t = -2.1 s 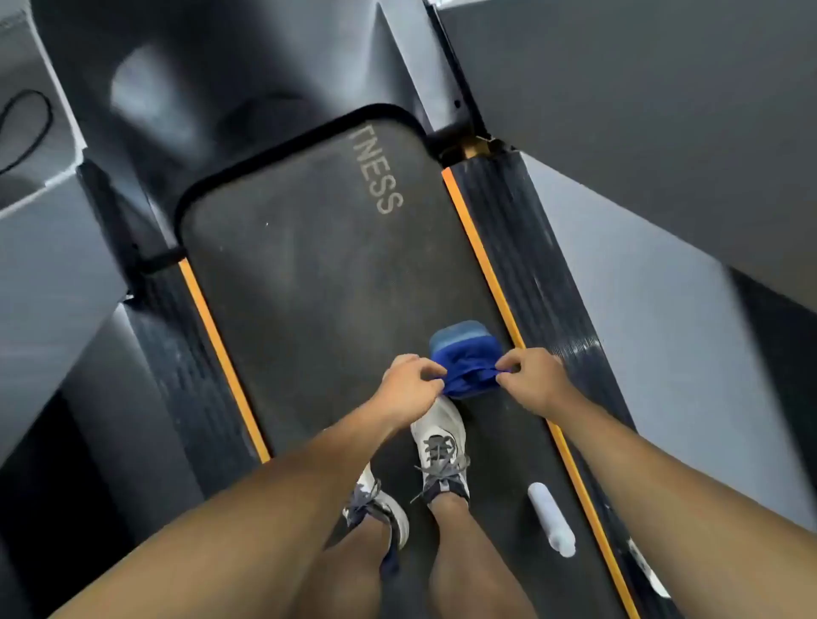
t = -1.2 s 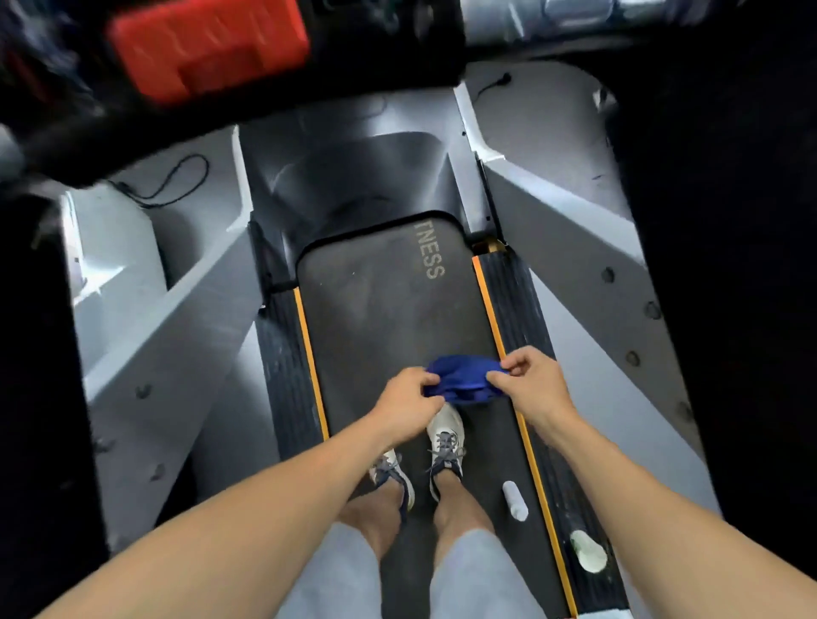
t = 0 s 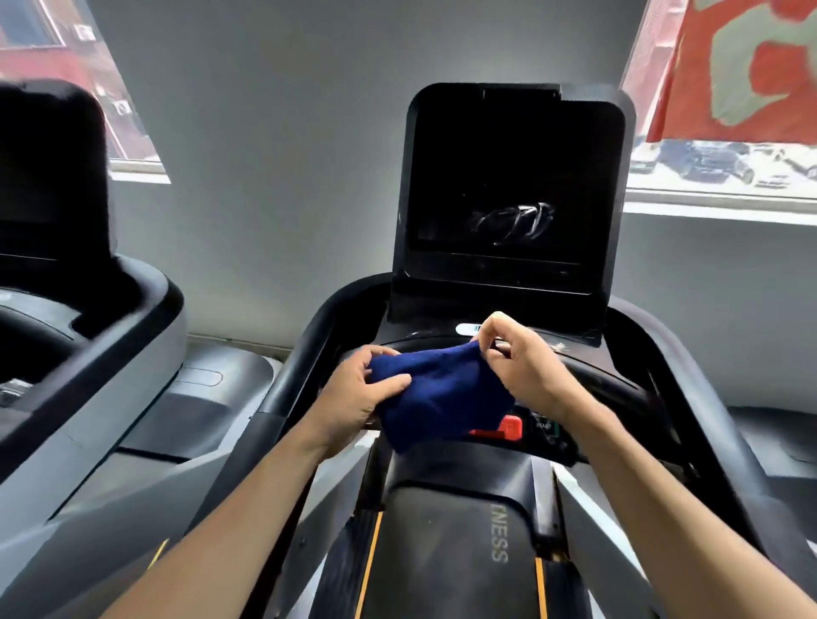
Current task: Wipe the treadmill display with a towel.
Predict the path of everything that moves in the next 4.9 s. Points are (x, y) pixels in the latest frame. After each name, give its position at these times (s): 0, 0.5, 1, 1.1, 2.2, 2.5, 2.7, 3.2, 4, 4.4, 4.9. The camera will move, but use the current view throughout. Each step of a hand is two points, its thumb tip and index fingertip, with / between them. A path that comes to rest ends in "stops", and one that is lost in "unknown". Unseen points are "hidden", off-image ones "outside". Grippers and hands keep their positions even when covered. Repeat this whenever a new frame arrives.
dark blue towel: (440, 393) (386, 413) (386, 397) (388, 391) (432, 288) (420, 280) (419, 236) (404, 259) (413, 256) (418, 248) (445, 248)
left hand: (407, 380)/(400, 362) (371, 392)/(379, 361) (371, 380)/(380, 342) (372, 368)/(378, 328) (418, 288)/(422, 279) (400, 283)/(399, 277) (383, 278)/(386, 269) (380, 276)/(388, 263) (387, 270)/(396, 253) (395, 277)/(402, 244) (397, 279)/(403, 244)
right hand: (492, 354)/(483, 350) (387, 392)/(388, 387) (411, 353)/(385, 366) (413, 356)/(390, 364) (432, 281)/(446, 273) (424, 273)/(433, 275) (421, 244)/(427, 240) (419, 280)/(409, 258) (415, 276)/(419, 255) (423, 260)/(421, 240) (446, 265)/(450, 244)

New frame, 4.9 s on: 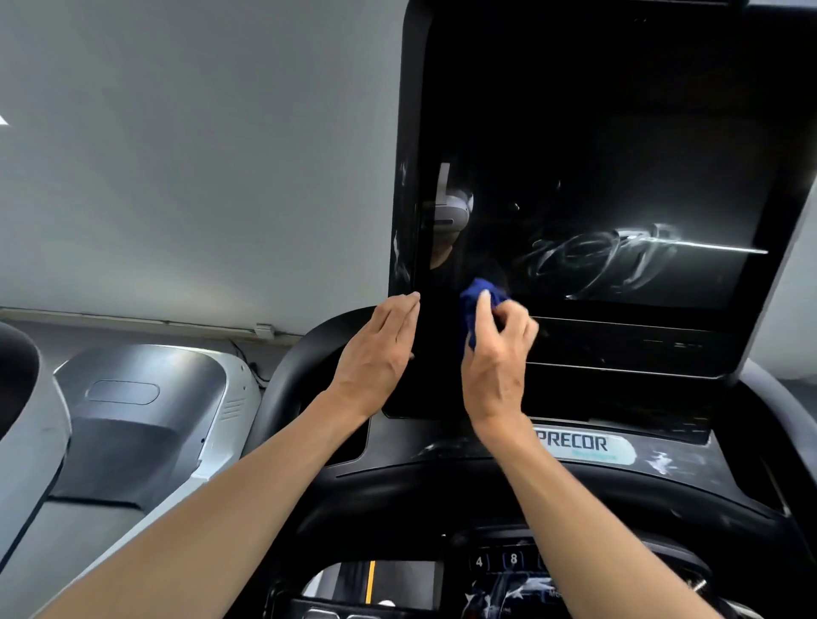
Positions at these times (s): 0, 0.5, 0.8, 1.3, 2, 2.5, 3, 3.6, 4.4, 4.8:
dark blue towel: (481, 304) (451, 320) (454, 316) (479, 327) (497, 324) (493, 331) (497, 333) (518, 320) (562, 305) (572, 328)
left hand: (398, 355)/(406, 298) (396, 343)/(416, 300) (398, 335)/(416, 301) (394, 342)/(414, 304) (389, 342)/(414, 304) (422, 360)/(414, 303) (439, 356)/(451, 302) (442, 362)/(452, 304) (482, 360)/(481, 299) (481, 361)/(481, 299)
right hand: (484, 334)/(492, 299) (462, 349)/(457, 313) (467, 344)/(458, 312) (491, 356)/(485, 326) (519, 349)/(515, 318) (510, 357)/(505, 326) (506, 365)/(502, 328) (533, 347)/(527, 317) (574, 335)/(585, 301) (563, 359)/(583, 325)

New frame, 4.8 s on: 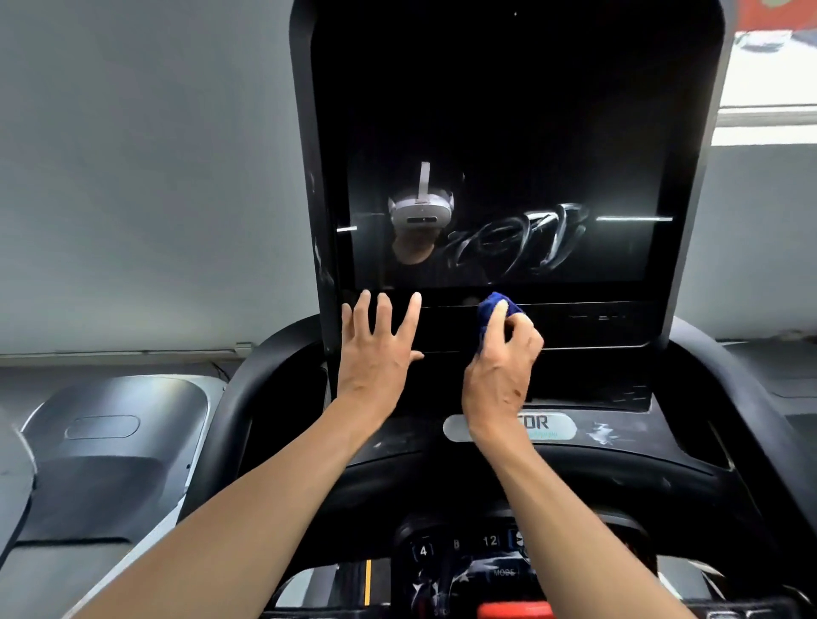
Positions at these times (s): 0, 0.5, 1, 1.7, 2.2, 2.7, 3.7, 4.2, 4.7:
dark blue towel: (498, 313) (493, 292) (515, 316) (506, 326) (515, 307) (558, 311) (576, 290) (562, 311) (634, 299)
left hand: (417, 355)/(407, 295) (414, 356)/(406, 295) (417, 354)/(408, 292) (457, 353)/(466, 301) (461, 350)/(466, 304) (458, 351)/(464, 304) (471, 345)/(492, 299) (499, 347)/(532, 298) (496, 348)/(527, 299)
right hand: (494, 345)/(508, 309) (488, 325)/(503, 292) (518, 349)/(526, 312) (519, 353)/(512, 321) (539, 329)/(527, 298) (554, 336)/(566, 303) (591, 321)/(592, 282) (571, 340)/(567, 305) (637, 332)/(658, 297)

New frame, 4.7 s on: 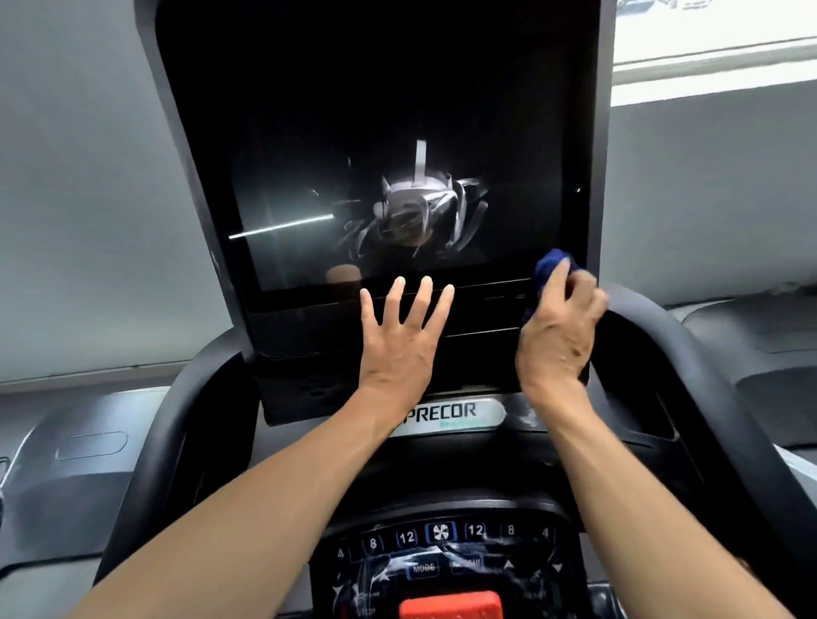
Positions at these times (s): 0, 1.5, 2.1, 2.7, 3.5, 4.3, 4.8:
dark blue towel: (551, 273) (580, 278) (579, 274) (571, 204) (540, 195) (478, 236) (499, 213)
left hand: (417, 337)/(438, 284) (450, 334)/(476, 275) (446, 335)/(477, 278) (427, 335)/(464, 281) (407, 342)/(439, 282) (409, 331)/(415, 283) (390, 343)/(411, 287)
right hand: (557, 307)/(575, 268) (590, 325)/(587, 276) (596, 317)/(588, 267) (582, 241)/(592, 194) (541, 236)/(547, 188) (467, 260)/(477, 227) (494, 234)/(500, 207)

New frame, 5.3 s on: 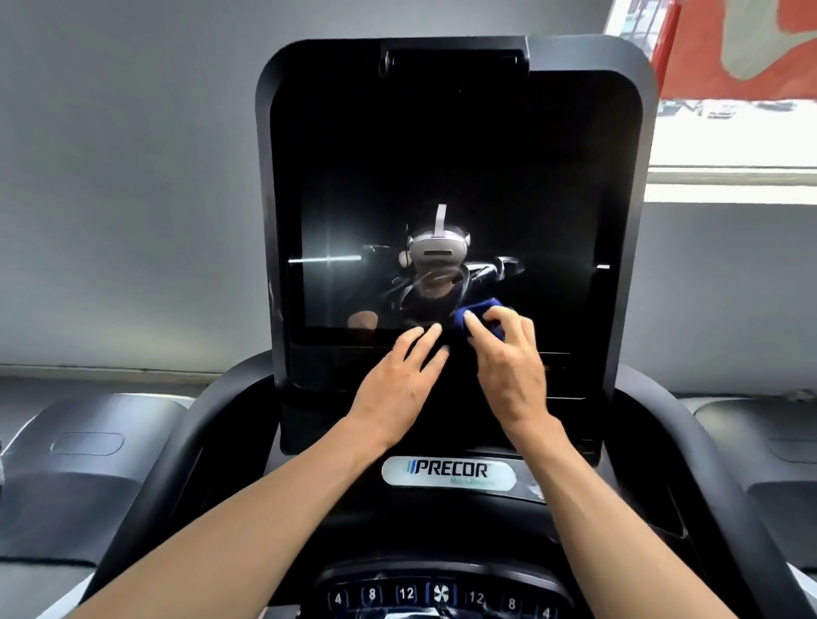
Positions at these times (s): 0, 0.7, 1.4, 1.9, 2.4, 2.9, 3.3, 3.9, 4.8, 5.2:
dark blue towel: (477, 316) (474, 312) (459, 312) (455, 286) (403, 313) (419, 284) (380, 302) (353, 261) (329, 255) (325, 299)
left hand: (401, 386)/(432, 346) (387, 388)/(421, 334) (381, 377)/(379, 325) (375, 379)/(372, 326) (343, 380)/(368, 329) (330, 389)/(330, 345) (289, 402)/(300, 337) (290, 400)/(291, 345) (291, 403)/(277, 338) (290, 408)/(276, 338)
right hand: (479, 338)/(472, 312) (485, 329)/(470, 306) (459, 330)/(453, 304) (445, 310)/(449, 283) (413, 330)/(398, 303) (416, 303)/(407, 274) (383, 320)/(370, 293) (352, 286)/(344, 254) (333, 278)/(324, 246) (339, 317)/(319, 293)

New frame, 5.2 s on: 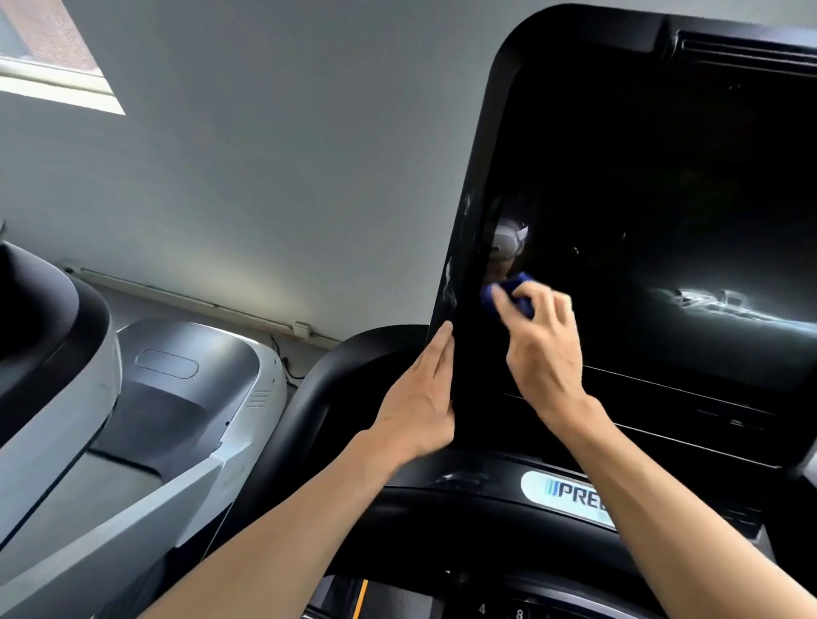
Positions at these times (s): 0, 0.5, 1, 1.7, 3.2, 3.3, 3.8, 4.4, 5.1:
dark blue towel: (509, 295) (520, 246) (548, 218) (598, 221) (634, 272) (637, 255) (734, 268) (637, 291) (747, 288)
left hand: (452, 400)/(451, 325) (456, 389)/(457, 322) (474, 340)/(482, 280) (486, 352)/(484, 274) (565, 359)/(574, 256) (565, 361)/(574, 258) stops
right hand: (520, 317)/(504, 287) (533, 273)/(523, 235) (558, 252)/(552, 207) (600, 256)/(600, 208) (631, 297)/(632, 269) (642, 279)/(637, 253) (717, 294)/(735, 264) (640, 313)/(639, 285) (721, 318)/(750, 286)

